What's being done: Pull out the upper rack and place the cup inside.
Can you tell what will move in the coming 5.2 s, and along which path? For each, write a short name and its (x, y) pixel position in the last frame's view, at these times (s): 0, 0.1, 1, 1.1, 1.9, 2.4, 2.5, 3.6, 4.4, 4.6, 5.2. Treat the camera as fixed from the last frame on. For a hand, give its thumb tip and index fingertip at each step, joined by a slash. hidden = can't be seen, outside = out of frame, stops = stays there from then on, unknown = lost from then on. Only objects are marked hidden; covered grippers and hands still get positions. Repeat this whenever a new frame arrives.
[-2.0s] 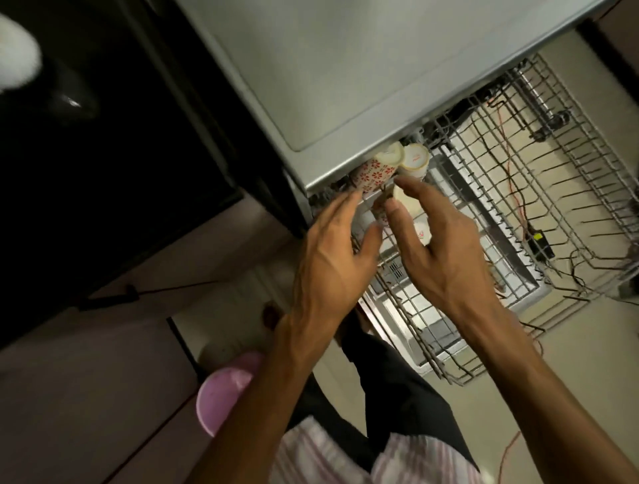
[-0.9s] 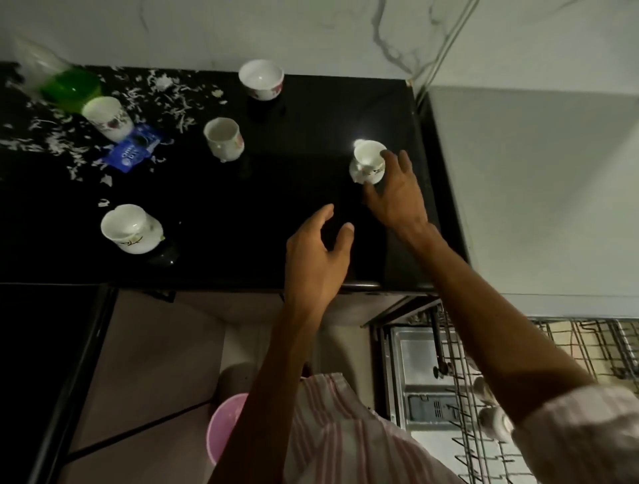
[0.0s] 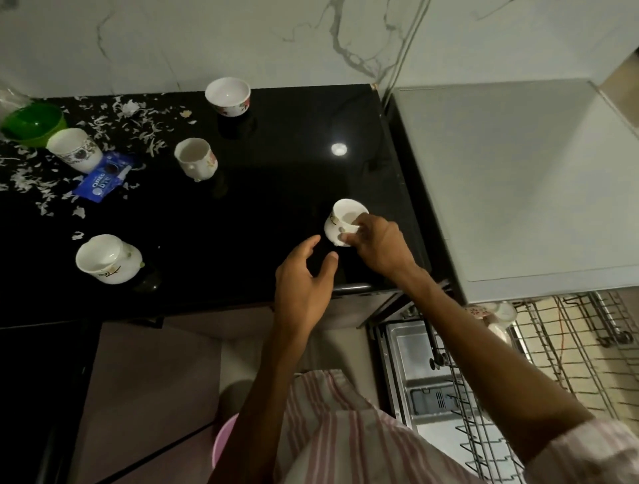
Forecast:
small white teacup: (344, 222) (353, 249) (496, 372) (517, 389) (574, 414) (544, 350) (535, 346) (514, 348) hidden hidden (515, 348)
left hand: (336, 257)/(318, 235) (353, 278)/(328, 246) (544, 416)/(508, 349) (560, 431)/(530, 367) (551, 409)/(582, 393) (547, 342)/(547, 340) (540, 339)/(539, 340) (525, 342)/(519, 332) (545, 334)/(522, 295) (510, 317)/(482, 279) (305, 258)/(274, 238)
right hand: (345, 237)/(356, 228) (358, 255)/(362, 255) (549, 399)/(537, 379) (569, 414)/(554, 389) (567, 417)/(593, 404) (532, 353)/(550, 344) (525, 353)/(542, 341) (506, 360)/(531, 341) (579, 328)/(567, 307) (546, 307)/(534, 283) (339, 249)/(334, 225)

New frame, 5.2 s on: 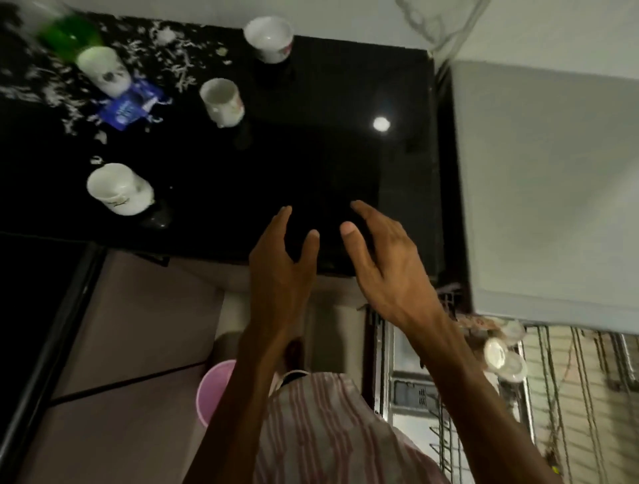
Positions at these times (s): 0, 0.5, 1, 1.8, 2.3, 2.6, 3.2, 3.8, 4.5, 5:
white teacup with dark and gold motif: (120, 189) (120, 189) (135, 188) (336, 290) (447, 370) (509, 427) (544, 450) (531, 408) (513, 399) (511, 398)
left hand: (309, 228)/(282, 201) (136, 202)/(117, 188) (130, 220)/(116, 190) (359, 330)/(335, 264) (455, 370)/(437, 348) (565, 452)/(497, 413) (571, 453)/(531, 435) (533, 403)/(517, 401) (513, 397)/(510, 389) (518, 404)/(520, 385)
right hand: (346, 225)/(348, 200) (152, 193)/(158, 165) (146, 203)/(152, 192) (365, 292)/(344, 307) (444, 416)/(486, 359) (488, 443)/(534, 405) (523, 466)/(564, 439) (511, 413)/(539, 403) (494, 406)/(514, 396) (522, 410)/(542, 402)

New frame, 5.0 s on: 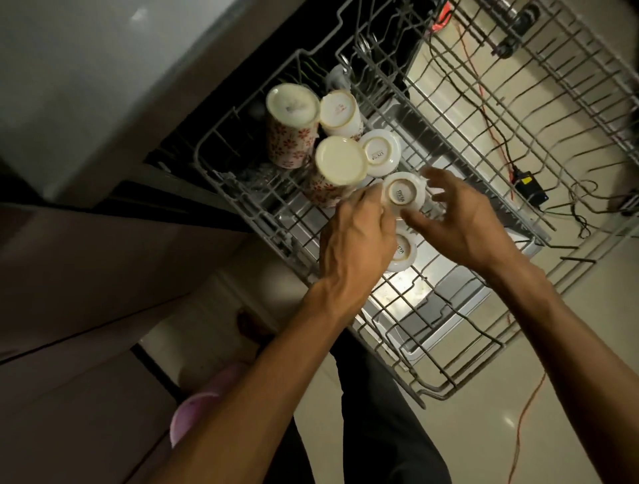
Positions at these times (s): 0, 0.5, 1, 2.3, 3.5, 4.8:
white teacup with orange print: outside outside outside outside outside (289, 456)
left hand: (388, 208)/(378, 179) (270, 264)/(234, 205) outside unknown
right hand: (401, 210)/(423, 169) (309, 188)/(323, 129) unknown

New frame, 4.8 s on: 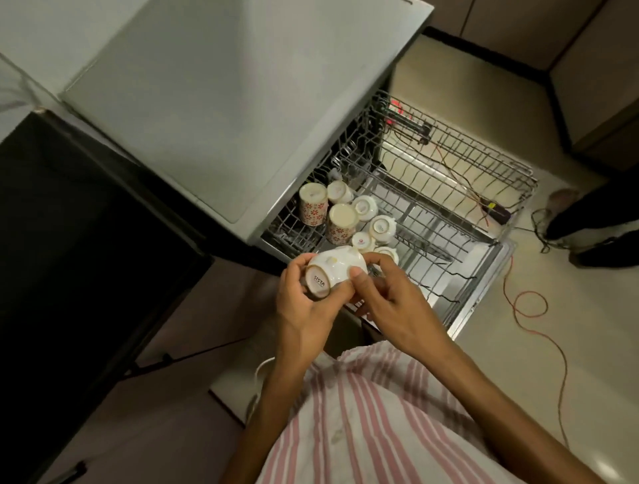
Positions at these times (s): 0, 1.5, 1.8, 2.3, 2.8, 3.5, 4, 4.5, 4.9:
white teacup with orange print: (334, 270) (410, 240) (409, 240) (406, 244) (406, 244) (406, 244) hidden hidden hidden
left hand: (357, 283)/(325, 255) (422, 240)/(397, 230) (419, 243)/(399, 232) (405, 238)/(397, 233) (354, 226)/(341, 210) (97, 311)/(73, 301) outside outside outside
right hand: (359, 269)/(354, 256) (413, 252)/(419, 239) (406, 252)/(415, 241) (409, 239)/(421, 235) (366, 211)/(373, 196) (95, 304)/(109, 262) outside outside outside

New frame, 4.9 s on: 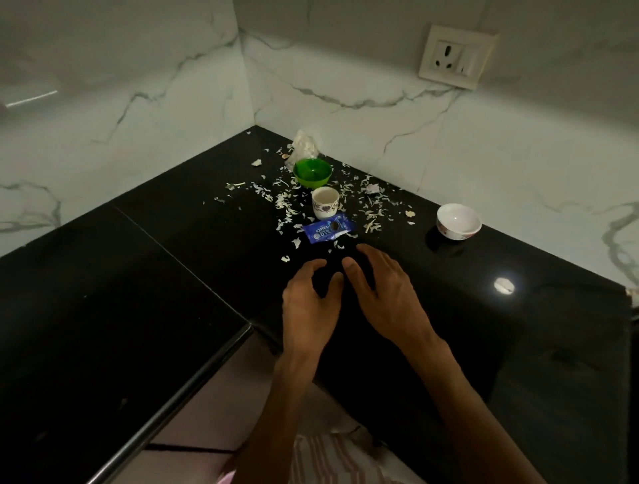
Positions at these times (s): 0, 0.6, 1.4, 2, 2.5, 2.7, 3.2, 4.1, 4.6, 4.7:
white ribbed cup with patterned rim: (324, 203) (324, 203) (386, 242) (427, 305) (455, 338) (455, 340) (459, 339) (478, 375) (503, 420) (496, 421)
green plastic bowl: (313, 173) (313, 173) (311, 170) (351, 195) (405, 285) stops
white bowl with red flowers: (458, 222) (458, 222) (458, 222) (458, 222) (458, 222) (458, 222) (457, 220) (495, 314) stops
left hand: (338, 271)/(324, 258) (324, 234)/(315, 225) (315, 193)/(302, 177) (351, 214)/(343, 212) (396, 311)/(391, 299) (399, 313)/(403, 292) (456, 247)/(457, 221) (489, 334)/(490, 331) (478, 430)/(486, 384) (491, 447)/(491, 389)
right hand: (347, 261)/(356, 243) (327, 217)/(331, 200) (374, 252)/(382, 254) (405, 320)/(415, 320) (431, 358)/(444, 352) (436, 361)/(449, 350) (444, 354)/(447, 353) (453, 388)/(471, 395) (488, 424)/(492, 429) (485, 425)/(487, 431)

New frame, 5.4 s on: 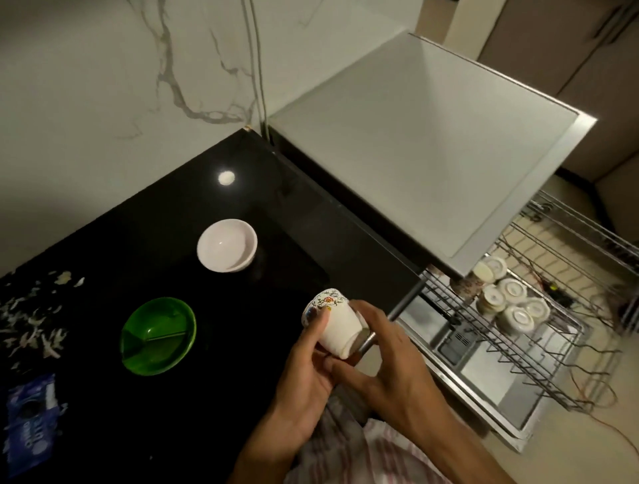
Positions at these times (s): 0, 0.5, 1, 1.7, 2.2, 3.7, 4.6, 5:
white ribbed cup with patterned rim: (334, 322) (495, 350) (575, 349) (524, 235) (486, 228) (578, 224) hidden hidden
left hand: (330, 316)/(349, 314) (493, 329)/(492, 338) (553, 338)/(569, 342) (533, 234)/(526, 223) (486, 225)/(485, 229) (564, 231)/(522, 214) (265, 312)/(226, 312) (231, 305)/(198, 303)
right hand: (326, 367)/(345, 305) (506, 381)/(502, 321) (580, 376)/(586, 315) (518, 245)/(522, 221) (491, 238)/(487, 218) (581, 227)/(567, 206) (288, 280)/(275, 246) (256, 270)/(255, 254)

